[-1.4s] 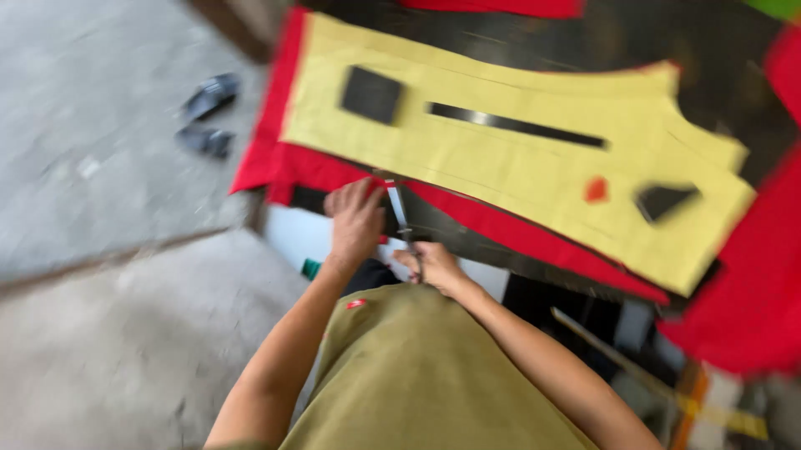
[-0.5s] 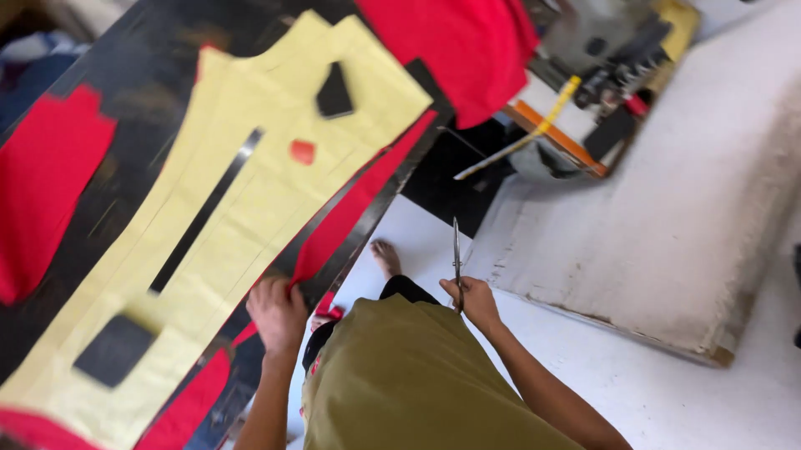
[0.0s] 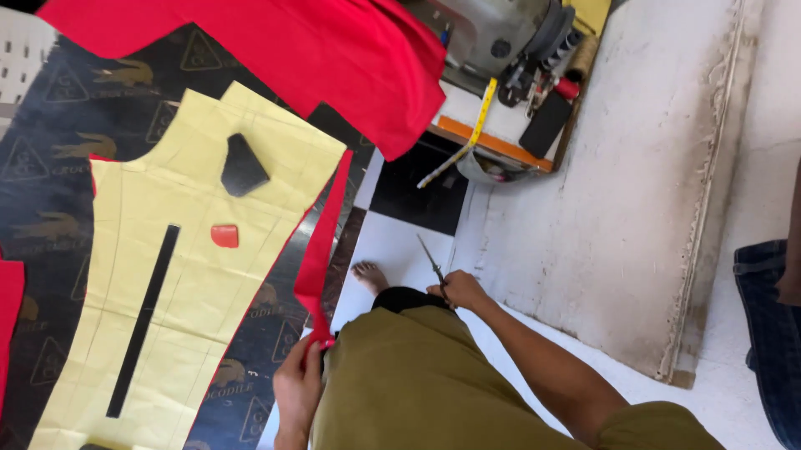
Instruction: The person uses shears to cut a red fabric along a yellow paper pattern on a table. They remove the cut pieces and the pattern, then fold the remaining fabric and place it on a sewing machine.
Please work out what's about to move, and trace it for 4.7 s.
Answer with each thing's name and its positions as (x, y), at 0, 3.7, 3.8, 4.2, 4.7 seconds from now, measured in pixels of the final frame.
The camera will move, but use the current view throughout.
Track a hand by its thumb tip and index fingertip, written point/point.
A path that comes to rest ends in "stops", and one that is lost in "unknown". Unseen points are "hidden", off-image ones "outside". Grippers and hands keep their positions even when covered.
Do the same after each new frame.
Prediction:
metal shears: (437, 270) hidden (332, 325) outside outside
left hand: (315, 346)/(314, 335) outside outside outside outside

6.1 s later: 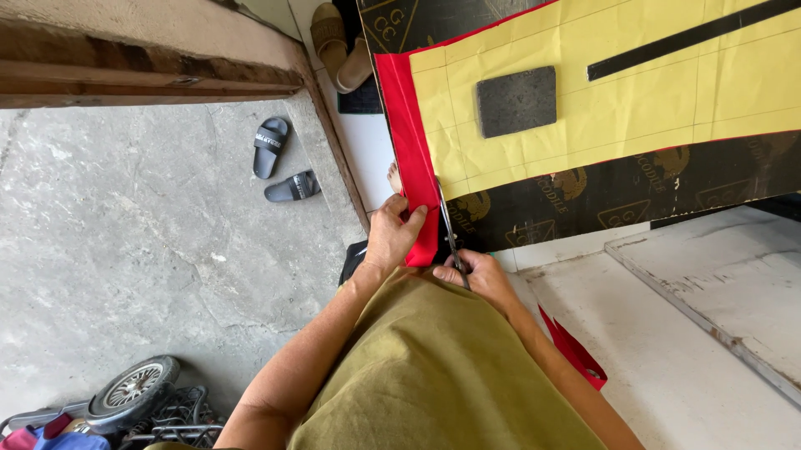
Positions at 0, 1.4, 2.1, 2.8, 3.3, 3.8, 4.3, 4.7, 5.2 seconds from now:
metal shears: (451, 235) (438, 184) (431, 150) (424, 137) (501, 161) (738, 289) outside (799, 317) outside
L-shaped red fabric offcut: (412, 162) (410, 159) (408, 156) (408, 155) (414, 175) (482, 268) outside outside outside
left hand: (420, 210)/(412, 223) (418, 211)/(411, 221) (421, 213)/(414, 221) (421, 212)/(415, 220) (438, 249)/(415, 228) (521, 258)/(501, 266) outside outside/(784, 133) outside
right hand: (434, 273)/(444, 269) (420, 215)/(434, 223) (408, 182)/(425, 192) (396, 162)/(420, 175) (482, 214)/(495, 218) (724, 307)/(718, 324) outside/(785, 342) (790, 313)/(766, 321) outside

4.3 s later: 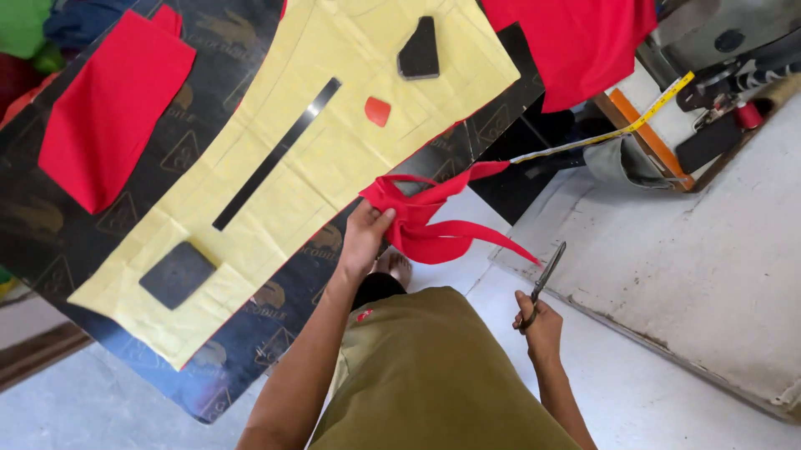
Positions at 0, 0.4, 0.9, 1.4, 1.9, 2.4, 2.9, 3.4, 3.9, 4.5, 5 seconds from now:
metal shears: (541, 286) (539, 276) (582, 236) (599, 184) (485, 53) (503, 42) outside stops
square dark weight: (176, 275) (176, 275) (176, 275) (176, 275) (176, 275) (176, 275) (176, 275) (176, 275) (176, 275) (170, 250) (121, 179)
long metal ruler: (277, 154) (277, 154) (277, 154) (277, 154) (277, 154) (277, 154) (277, 154) (288, 151) (207, 133) (213, 105) (213, 105)
orange tailor's chalk: (377, 111) (377, 111) (377, 111) (377, 111) (377, 111) (377, 111) (377, 111) (377, 111) (377, 111) (385, 106) (230, 82)
angular black weight: (419, 51) (419, 51) (419, 51) (419, 51) (419, 51) (419, 51) (419, 51) (429, 50) outside stops
L-shaped red fabric offcut: (425, 219) (417, 183) (645, 145) (744, 108) stops
left hand: (395, 212)/(395, 198) (402, 184)/(391, 177) (678, 134)/(668, 130) (589, 119)/(584, 93) (241, 258)/(216, 266) (177, 329)/(150, 339) (244, 227)/(210, 230) (309, 123)/(294, 120) (234, 78)/(223, 67) (187, 232)/(139, 246) (152, 214)/(92, 225)
right hand: (516, 292)/(517, 311) (515, 282)/(515, 295) (576, 243)/(579, 259) (592, 201)/(589, 209) (478, 86)/(509, 73) (485, 71)/(516, 67) (522, 3)/outside (443, 59)/(412, 37) (383, 29)/(354, 3) (375, 117)/(378, 113) (237, 90)/(223, 81)

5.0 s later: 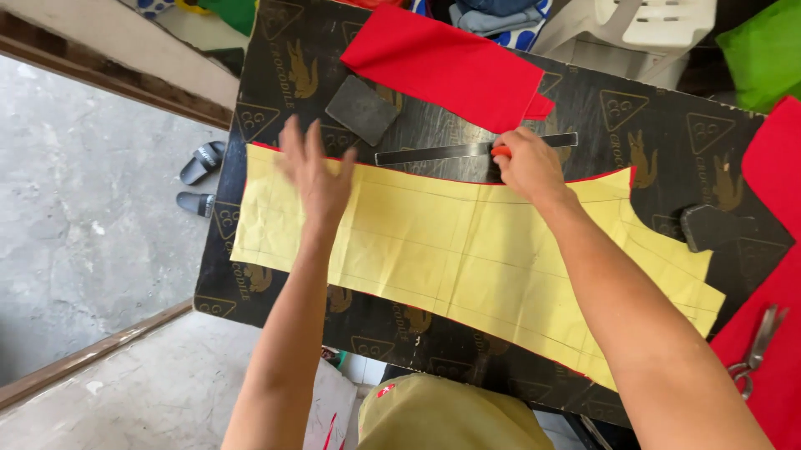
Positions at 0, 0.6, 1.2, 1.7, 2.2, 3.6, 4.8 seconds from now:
yellow paper pattern: (476, 256) (476, 256) (472, 251) (471, 250) (542, 279) (525, 300) (517, 320)
left hand: (348, 158)/(313, 125) (264, 229)/(245, 227) (249, 223)/(237, 225) (245, 224)/(229, 219) (414, 291)/(409, 284) (422, 287)/(411, 296) (517, 338)/(500, 322)
right hand: (497, 161)/(499, 146) (556, 338)/(577, 317) (599, 381)/(628, 373) (597, 380)/(627, 372) (600, 377)/(629, 363) (549, 346)/(556, 315) (587, 356)/(601, 325)

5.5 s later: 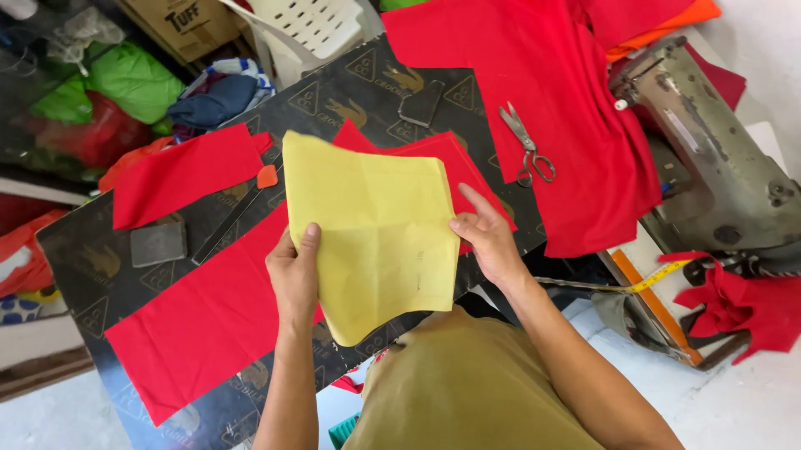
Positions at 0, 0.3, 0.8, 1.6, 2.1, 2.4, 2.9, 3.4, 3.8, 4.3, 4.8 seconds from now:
yellow paper pattern: (369, 231) (410, 254) (563, 205) outside hidden hidden hidden hidden hidden outside outside
red fabric trouser panel: (232, 306) (232, 306) (232, 306) (232, 306) (232, 306) (232, 306) (283, 267) (270, 283) (330, 256) (360, 253) (384, 235)
left hand: (317, 225)/(327, 229) (421, 231)/(405, 241) (553, 130)/(548, 140) (590, 219)/(586, 216) (504, 251)/(498, 243) (346, 296)/(328, 304) (201, 367)/(195, 378) (279, 304)/(267, 300) (366, 287)/(344, 276) (319, 285)/(301, 276) (394, 281)/(388, 267)
right hand: (452, 222)/(460, 185) (436, 272)/(424, 221) (675, 210)/(651, 203) outside unknown

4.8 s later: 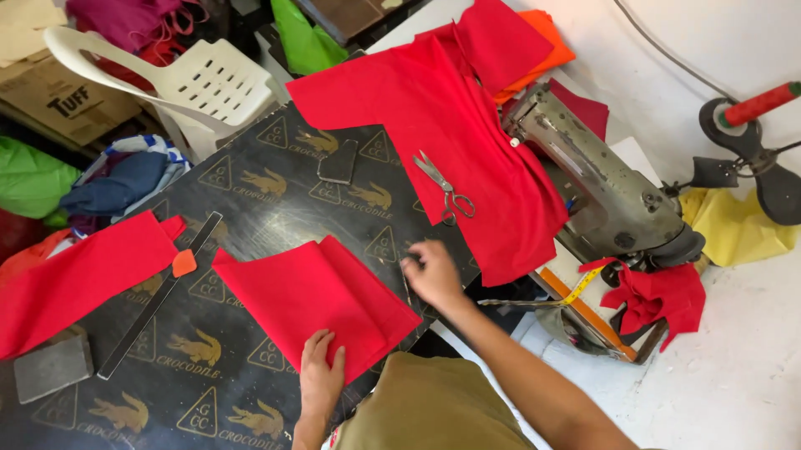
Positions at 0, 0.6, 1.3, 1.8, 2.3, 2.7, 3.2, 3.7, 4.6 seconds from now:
small rectangular red fabric piece: (81, 278) (81, 278) (81, 278) (81, 278) (81, 278) (81, 278) (64, 271) (397, 130) hidden
large red fabric remnant: (451, 144) (439, 133) (434, 48) outside (313, 15) outside stops
left hand: (340, 348)/(332, 334) (354, 310)/(344, 299) (432, 62)/(445, 19) (436, 27)/outside (350, 317)/(327, 316) (188, 264)/(147, 272) (104, 246)/(101, 256) (409, 177)/(397, 157) (298, 342)/(288, 354)
right hand: (406, 261)/(411, 251) (502, 177)/(507, 176) (487, 31)/(488, 16) outside (325, 5)/outside (345, 289)/(327, 283) (339, 236)/(331, 227) (382, 99)/(365, 103) (372, 213)/(362, 201)

